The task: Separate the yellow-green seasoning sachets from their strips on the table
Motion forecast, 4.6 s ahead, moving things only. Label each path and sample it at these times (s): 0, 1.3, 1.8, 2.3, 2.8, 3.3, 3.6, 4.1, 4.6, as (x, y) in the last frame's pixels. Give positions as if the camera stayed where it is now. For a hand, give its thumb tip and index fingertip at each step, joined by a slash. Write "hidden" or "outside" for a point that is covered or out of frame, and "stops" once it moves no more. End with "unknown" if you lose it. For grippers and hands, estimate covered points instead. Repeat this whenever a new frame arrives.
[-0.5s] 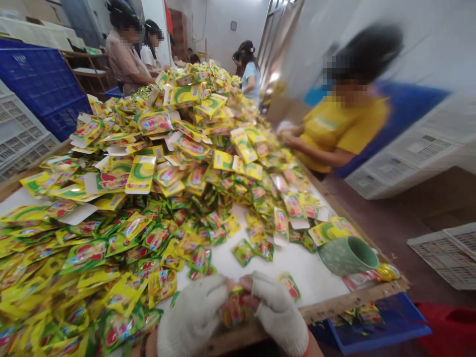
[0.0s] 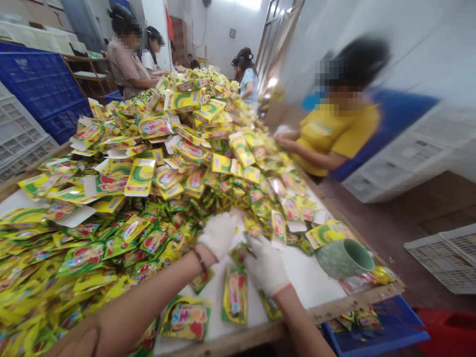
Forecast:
yellow-green watermelon-print box: hidden hidden hidden hidden (222, 255) (227, 264) (226, 263) (227, 256) (228, 281)
bunch of yellow-green sachets: (240, 253) (238, 257) (282, 243) (266, 269) (243, 252) (247, 262) (243, 260) hidden hidden
left hand: (229, 224)/(232, 227) (240, 255)/(235, 249) (240, 255)/(244, 247) (258, 256)/(274, 249) (217, 260)/(222, 239) (213, 267)/(226, 249) (215, 266)/(226, 248) (219, 264)/(226, 243) (226, 269)/(225, 254)
right hand: (245, 252)/(245, 253) (246, 250)/(245, 247) (281, 236)/(280, 232) (274, 276)/(269, 265) (245, 250)/(244, 244) (243, 259)/(247, 262) (242, 257)/(244, 257) (240, 254)/(235, 249) (246, 263)/(245, 256)

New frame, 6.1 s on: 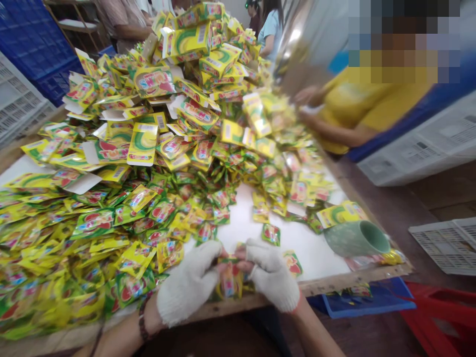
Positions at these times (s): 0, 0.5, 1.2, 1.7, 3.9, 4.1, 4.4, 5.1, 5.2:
bunch of yellow-green sachets: hidden (269, 233) (259, 232) (253, 243) (262, 224) (268, 219) (254, 225) stops
left hand: (220, 261)/(227, 260) (258, 210)/(260, 211) (255, 228)/(260, 219) (252, 233)/(254, 223) (223, 228)/(224, 209) (231, 230)/(224, 213) (232, 232)/(225, 217) (234, 233)/(233, 220) (234, 233)/(232, 220)
right hand: (239, 260)/(232, 261) (280, 236)/(276, 235) (269, 228)/(263, 231) (267, 233)/(258, 228) (262, 214)/(260, 211) (268, 213)/(264, 211) (252, 218)/(252, 223) stops

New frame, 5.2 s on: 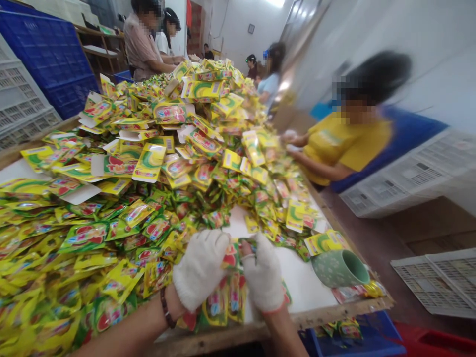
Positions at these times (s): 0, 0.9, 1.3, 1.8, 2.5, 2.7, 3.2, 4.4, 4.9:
yellow-green watermelon-print box: (230, 255) (232, 251) (230, 248) (233, 255) (241, 272) (246, 293) (249, 299) (253, 288) (253, 288)
left hand: (228, 255)/(227, 242) (221, 249)/(226, 238) (226, 249)/(224, 235) (236, 255)/(237, 245) (244, 266)/(241, 252) (248, 273)/(245, 274) (250, 286)/(252, 276) (216, 217)/(217, 216) (225, 226)/(218, 225)
right hand: (248, 242)/(248, 244) (244, 254)/(239, 252) (241, 259)/(235, 247) (242, 251)/(249, 249) (254, 261)/(255, 252) (260, 274)/(261, 273) (265, 276)/(257, 277) (255, 226)/(250, 226) (256, 236)/(254, 228)

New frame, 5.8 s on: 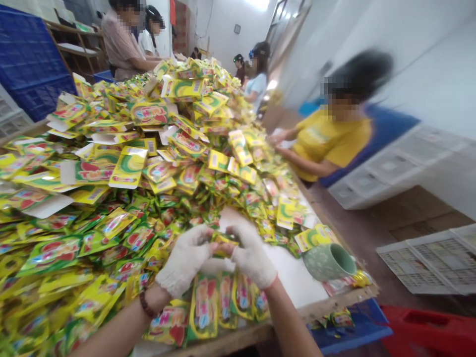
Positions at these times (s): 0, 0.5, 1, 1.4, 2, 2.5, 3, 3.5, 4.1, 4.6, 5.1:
yellow-green watermelon-print box: hidden hidden hidden hidden hidden (206, 237) (212, 255) (216, 255) (219, 254) (221, 254) (224, 257)
bunch of yellow-green sachets: (223, 243) (289, 232) (280, 228) (276, 224) (227, 247) (243, 237) (233, 254) (230, 249) hidden hidden hidden
left hand: (224, 244)/(221, 238) (225, 243)/(221, 239) (228, 246)/(225, 247) (229, 251)/(227, 252) (230, 264)/(219, 250) (202, 250)/(196, 209) (212, 262)/(216, 234) (215, 263)/(217, 239) (210, 262)/(218, 240) (219, 252)/(216, 231) (227, 273)/(227, 243)
right hand: (222, 245)/(223, 236) (290, 223)/(288, 222) (281, 222)/(278, 220) (278, 216)/(274, 216) (236, 256)/(233, 258) (246, 231)/(243, 230) (230, 248)/(226, 251) (234, 245)/(228, 239) (223, 258)/(218, 249) (233, 247)/(237, 238) (237, 253)/(241, 253)

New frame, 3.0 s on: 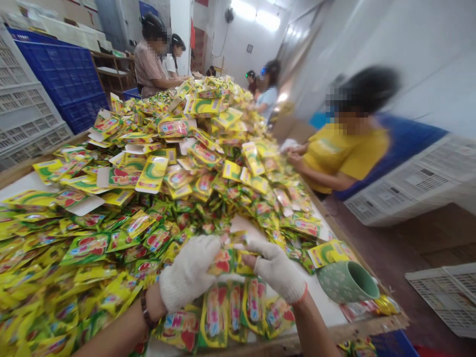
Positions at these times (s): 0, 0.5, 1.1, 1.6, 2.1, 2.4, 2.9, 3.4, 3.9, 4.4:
yellow-green watermelon-print box: (222, 262) (226, 263) (228, 262) (231, 262) (234, 265) (231, 282) (234, 279) (232, 281) (242, 299) (242, 299)
left hand: (223, 268)/(228, 240) (226, 270)/(229, 246) (221, 268)/(230, 247) (231, 258)/(229, 237) (240, 278)/(239, 250) (246, 306)/(246, 298) (242, 302)/(240, 292) unknown
right hand: (242, 255)/(237, 258) (246, 253)/(240, 246) (235, 264)/(230, 256) (245, 254)/(248, 245) (249, 260)/(252, 261) (243, 262)/(235, 244) (241, 256)/(231, 251) (241, 268)/(233, 254) (248, 235)/(244, 235) (245, 237)/(244, 236)

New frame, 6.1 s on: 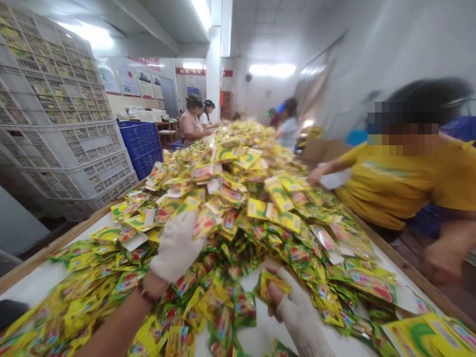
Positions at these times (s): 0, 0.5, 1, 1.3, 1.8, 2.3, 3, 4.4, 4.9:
yellow-green watermelon-print box: (206, 222) (246, 294) (252, 302) (247, 297) (253, 295) (255, 300) (256, 307) (255, 315) hidden
bunch of yellow-green sachets: (272, 288) (277, 285) (266, 299) (269, 289) hidden hidden hidden hidden hidden
left hand: (207, 232)/(203, 216) (239, 302)/(243, 275) (239, 314)/(252, 287) (237, 305)/(249, 278) (242, 304)/(250, 283) (256, 292)/(249, 267) (264, 311)/(250, 280) (272, 341)/(269, 330) unknown
right hand: (270, 279)/(265, 273) (279, 276)/(274, 277) (266, 283)/(269, 299) (272, 283)/(275, 285) (260, 296)/(256, 298) (267, 286)/(271, 278) (266, 287)/(269, 299) (264, 297)/(253, 282) unknown

